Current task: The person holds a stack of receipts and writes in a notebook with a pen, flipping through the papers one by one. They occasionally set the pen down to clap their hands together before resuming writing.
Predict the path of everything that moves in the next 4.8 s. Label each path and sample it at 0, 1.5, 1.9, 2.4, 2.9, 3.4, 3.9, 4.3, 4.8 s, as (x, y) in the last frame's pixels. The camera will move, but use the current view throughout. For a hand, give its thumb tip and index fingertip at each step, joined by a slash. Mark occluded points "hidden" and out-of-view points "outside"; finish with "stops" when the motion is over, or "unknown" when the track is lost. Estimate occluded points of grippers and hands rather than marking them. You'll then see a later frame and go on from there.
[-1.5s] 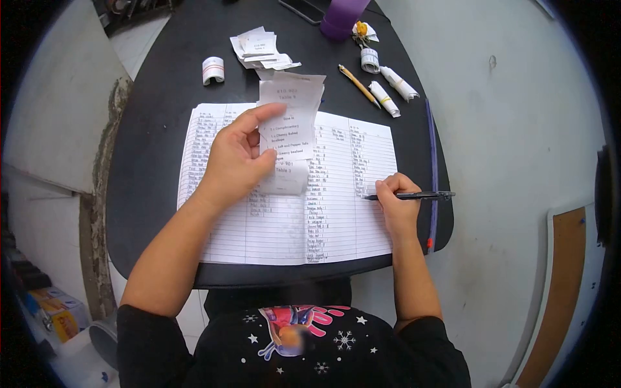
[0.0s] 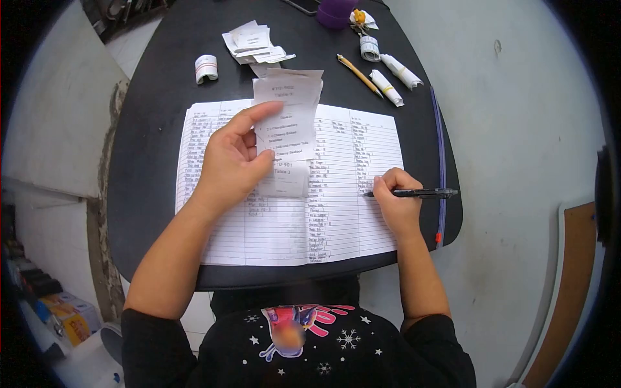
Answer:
black pen: (411, 193) (414, 193) (415, 193) (417, 193) (425, 191) (423, 195) stops
right hand: (375, 179)/(384, 194) (379, 179)/(388, 194) (381, 179)/(390, 194) (383, 178)/(391, 193) (399, 164)/(396, 170) (405, 164)/(399, 165) stops

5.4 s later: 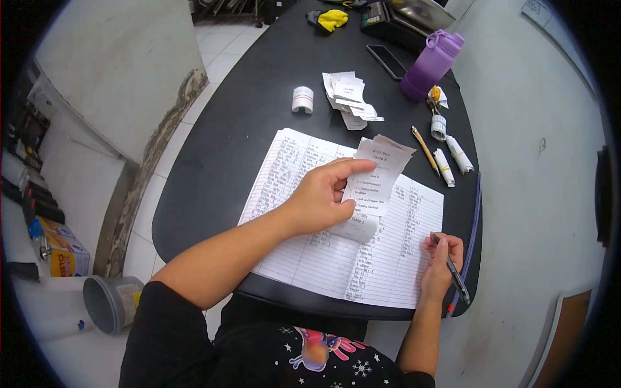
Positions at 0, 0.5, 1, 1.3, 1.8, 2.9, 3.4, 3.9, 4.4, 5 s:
stack of white receipts: (372, 187) (373, 188) (373, 188) (371, 188) (370, 187) (372, 189) (369, 191) (362, 193) stops
left hand: (353, 206)/(372, 166) (355, 209)/(374, 166) (353, 207)/(373, 165) (352, 207)/(372, 166) (352, 206)/(371, 166) (355, 208)/(373, 165) (354, 208)/(371, 171) (348, 210)/(366, 183) stops

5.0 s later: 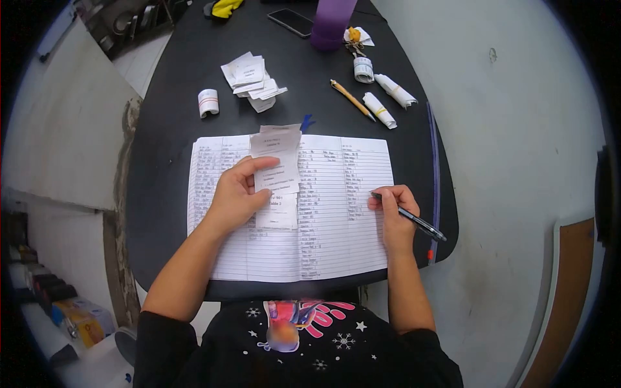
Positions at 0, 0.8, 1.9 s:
black pen: (408, 215) (398, 221) (397, 225)
right hand: (384, 190)/(379, 194) (366, 206)/(366, 210) (361, 212)/(364, 220)

